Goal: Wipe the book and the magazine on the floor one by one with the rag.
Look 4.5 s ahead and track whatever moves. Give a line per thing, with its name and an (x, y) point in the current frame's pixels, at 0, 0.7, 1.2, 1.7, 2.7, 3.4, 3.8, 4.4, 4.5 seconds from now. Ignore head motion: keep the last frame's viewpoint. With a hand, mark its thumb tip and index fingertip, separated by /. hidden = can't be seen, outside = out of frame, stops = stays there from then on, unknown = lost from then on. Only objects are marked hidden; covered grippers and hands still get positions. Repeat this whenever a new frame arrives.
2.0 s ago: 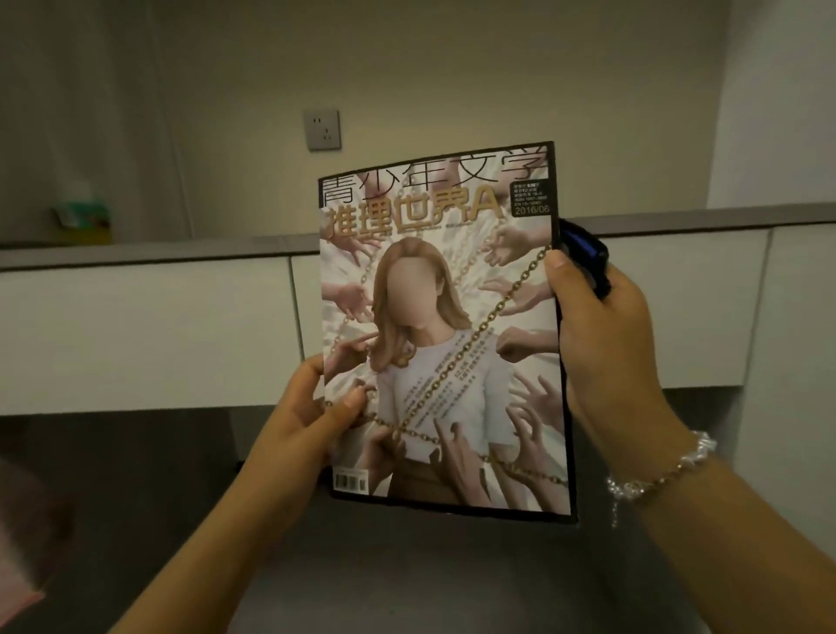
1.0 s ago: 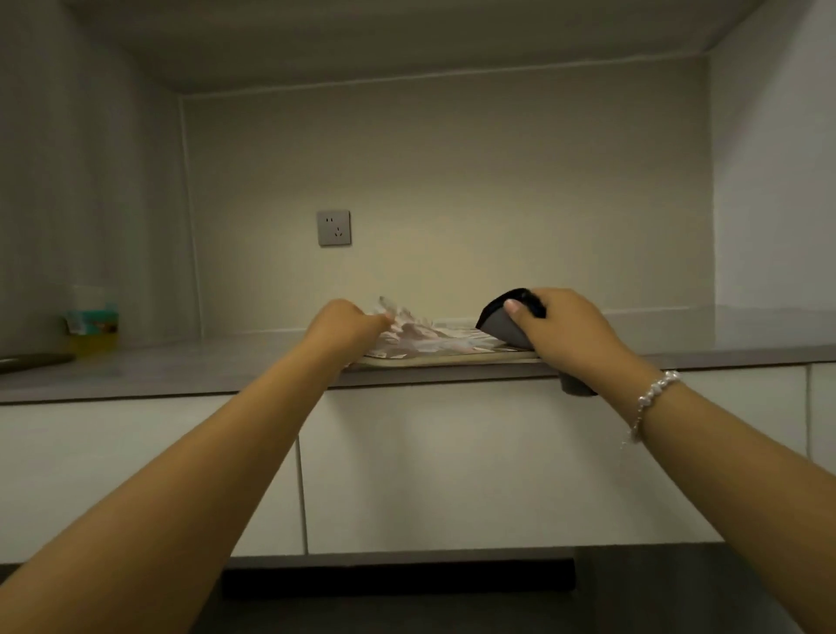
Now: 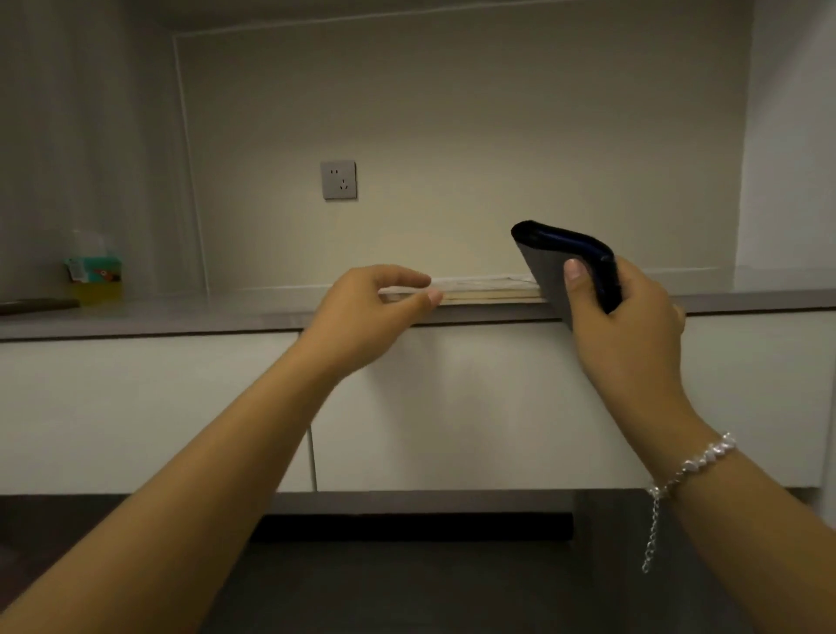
gray rag with black trim: (562, 268) (499, 633) outside outside outside outside outside outside outside
left hand: (441, 289)/(436, 274) (464, 605)/(473, 590) outside outside outside outside outside outside outside
right hand: (569, 253)/(563, 281) (501, 571)/(494, 579) outside outside outside outside outside outside outside

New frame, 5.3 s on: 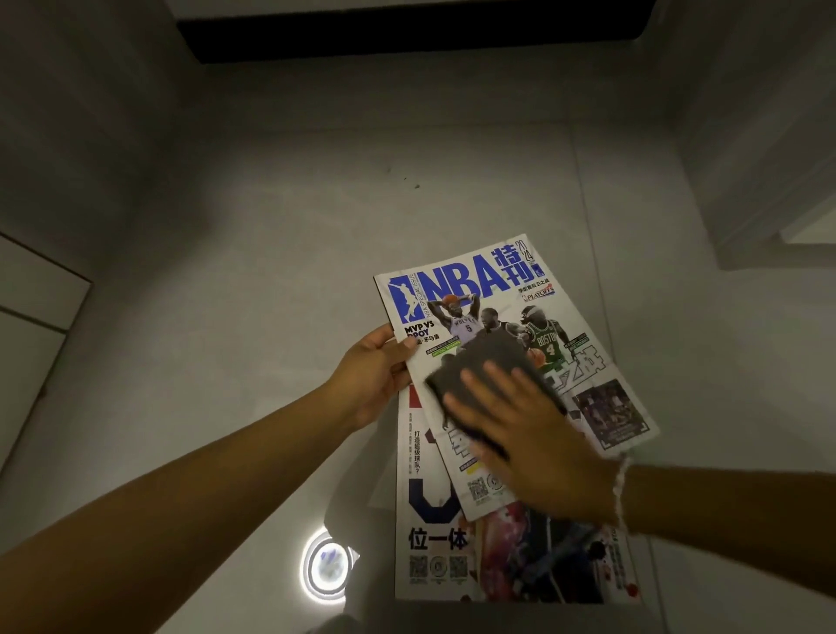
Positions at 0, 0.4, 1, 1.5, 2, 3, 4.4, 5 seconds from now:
gray rag with black trim: (491, 382) (586, 355) (596, 378) (573, 351) (474, 324) (628, 242) (527, 291) (457, 301)
NBA magazine with white and dark covers: (496, 366) (495, 367) (496, 373) (495, 374) (509, 386) (529, 344) (500, 403) (499, 400)
left hand: (415, 339)/(418, 327) (413, 343)/(416, 326) (414, 344)/(414, 327) (415, 347)/(415, 329) (433, 304)/(458, 305) (416, 305)/(432, 311) (414, 350)/(426, 340) (423, 372)/(434, 346)
right hand: (469, 427)/(453, 386) (557, 383)/(550, 341) (575, 414)/(552, 362) (548, 376)/(531, 334) (459, 310)/(439, 311) (587, 232)/(572, 246) (490, 308)/(481, 272) (429, 323)/(414, 291)

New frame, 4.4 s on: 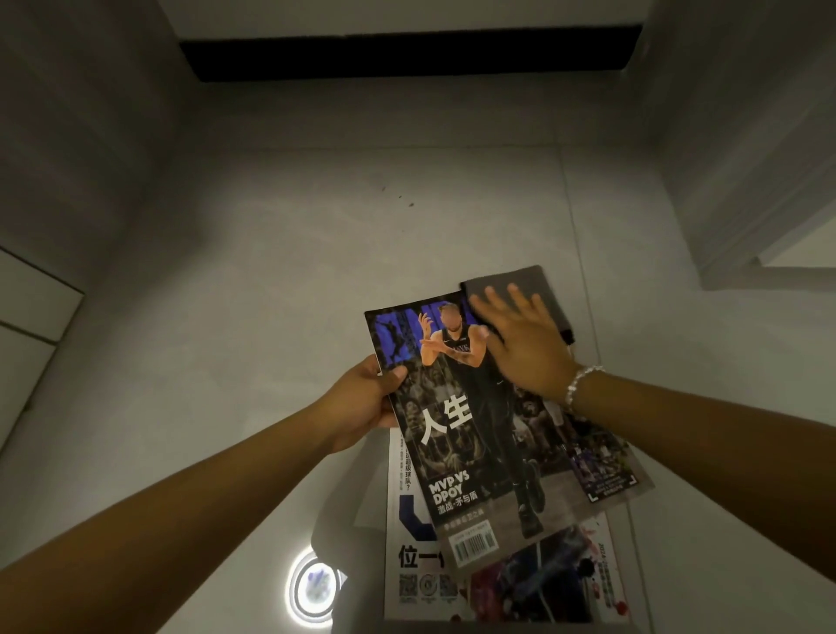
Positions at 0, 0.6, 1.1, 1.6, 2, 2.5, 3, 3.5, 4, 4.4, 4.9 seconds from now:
gray rag with black trim: (516, 309) (448, 317) (502, 323) (491, 383) (493, 428) (513, 454) (582, 407) (574, 356) (597, 339) (602, 335) (618, 291)
NBA magazine with white and dark covers: (490, 418) (488, 415) (490, 414) (488, 412) (488, 414) (488, 415) (487, 415) (488, 412) (483, 414) (489, 370) (499, 349)
left hand: (406, 365)/(418, 355) (414, 387)/(425, 361) (412, 381)/(425, 366) (411, 384)/(423, 369) (410, 383)/(421, 369) (411, 383)/(421, 368) (416, 389)/(416, 370) (428, 391)/(423, 361) (416, 381)/(418, 350) (423, 328)/(425, 313) (421, 314)/(422, 304)
right hand: (480, 324)/(472, 290) (420, 339)/(407, 307) (483, 356)/(464, 320) (478, 432)/(452, 395) (479, 484)/(452, 444) (488, 508)/(466, 467) (554, 436)/(541, 392) (539, 368)/(540, 328) (587, 272)/(561, 294) (586, 281)/(574, 281) (601, 276)/(586, 268)

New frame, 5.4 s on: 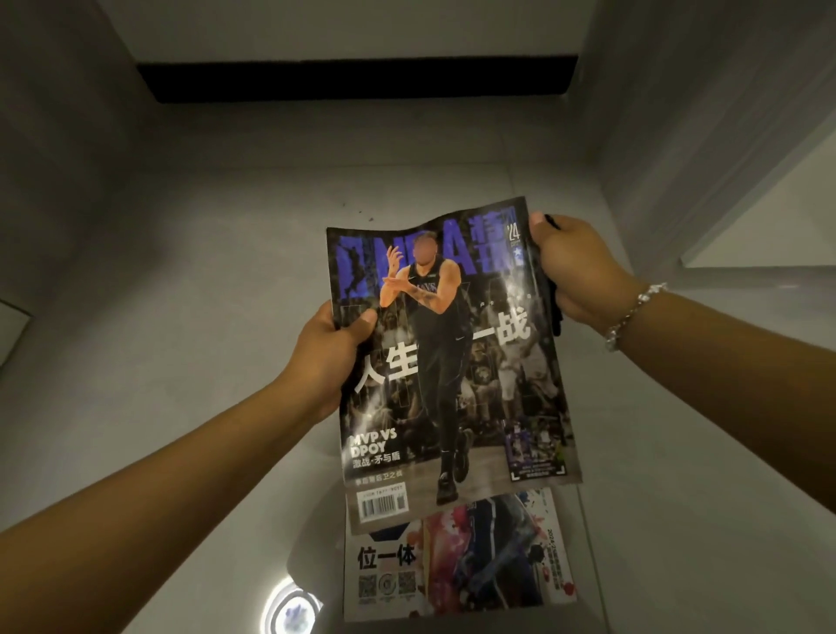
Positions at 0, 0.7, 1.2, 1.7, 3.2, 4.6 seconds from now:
gray rag with black trim: (551, 281) (543, 354) (558, 459) (590, 454) (511, 129) hidden
NBA magazine with white and dark covers: (444, 359) (437, 375) (405, 378) (390, 387) (436, 262) hidden
left hand: (370, 311)/(374, 299) (357, 326)/(361, 319) (333, 334)/(334, 330) (323, 340)/(320, 337) (352, 208)/(311, 136) unknown
right hand: (530, 209)/(503, 236) (514, 287)/(505, 303) (522, 372)/(518, 379) (567, 379)/(558, 393) (459, 128)/(413, 88) unknown

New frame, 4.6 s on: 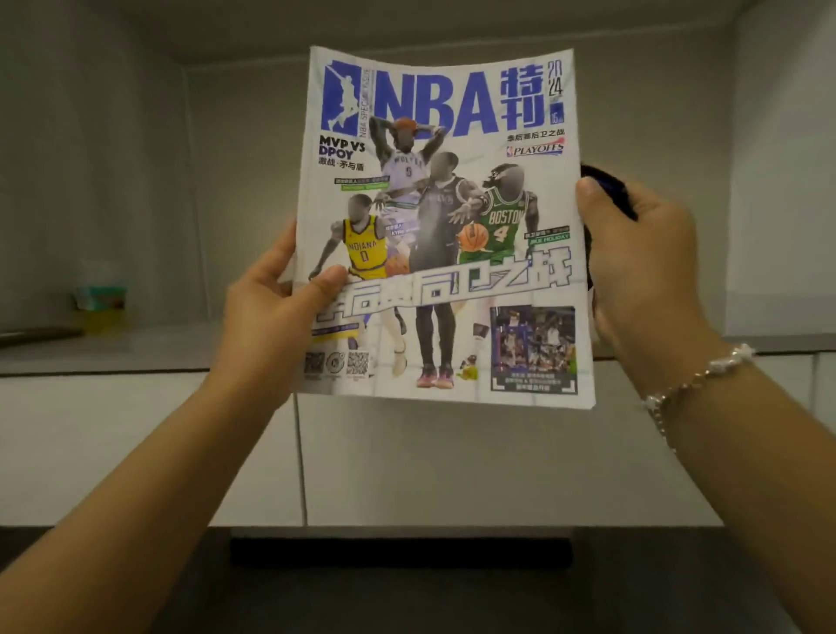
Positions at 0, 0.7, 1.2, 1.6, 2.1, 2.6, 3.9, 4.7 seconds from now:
gray rag with black trim: (606, 203) (509, 283) (540, 270) (569, 304) (509, 585) outside outside outside
NBA magazine with white and dark covers: (441, 233) (429, 303) (456, 316) (462, 319) (462, 319) hidden hidden hidden
left hand: (343, 266)/(308, 208) (372, 308)/(374, 303) (398, 310)/(373, 322) (414, 301)/(418, 279) (444, 548)/(469, 543) outside outside outside
right hand: (587, 177)/(566, 178) (528, 254)/(517, 251) (561, 246)/(547, 237) (606, 288)/(592, 261) (530, 540)/(514, 510) outside outside outside

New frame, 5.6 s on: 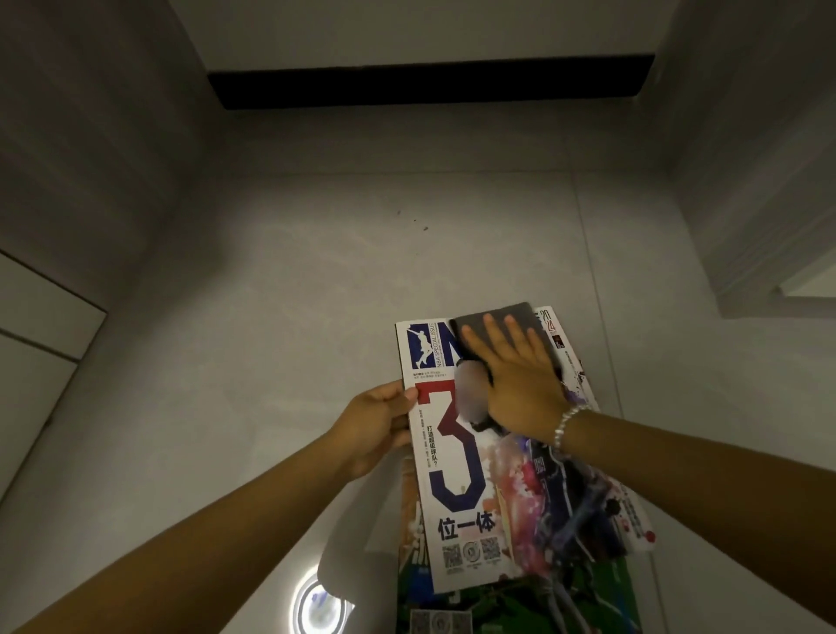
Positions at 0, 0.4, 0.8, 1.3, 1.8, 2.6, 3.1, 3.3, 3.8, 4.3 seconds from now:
gray rag with black trim: (503, 342) (499, 333) (444, 352) (525, 351) (535, 356) (481, 410) (514, 383) (468, 476) (569, 412) (545, 365)
NBA magazine with large 3 on cover: (509, 442) (508, 442) (509, 439) (511, 443) (510, 446) (509, 453) (510, 452) (509, 452) (517, 452) (519, 455)
right hand: (462, 364)/(459, 318) (478, 339)/(471, 308) (425, 370)/(407, 342) (490, 377)/(481, 340) (507, 374)/(497, 326) (464, 448)/(447, 406) (493, 414)/(479, 375) (465, 525)/(433, 477) (553, 449)/(528, 403) (523, 405)/(498, 368)

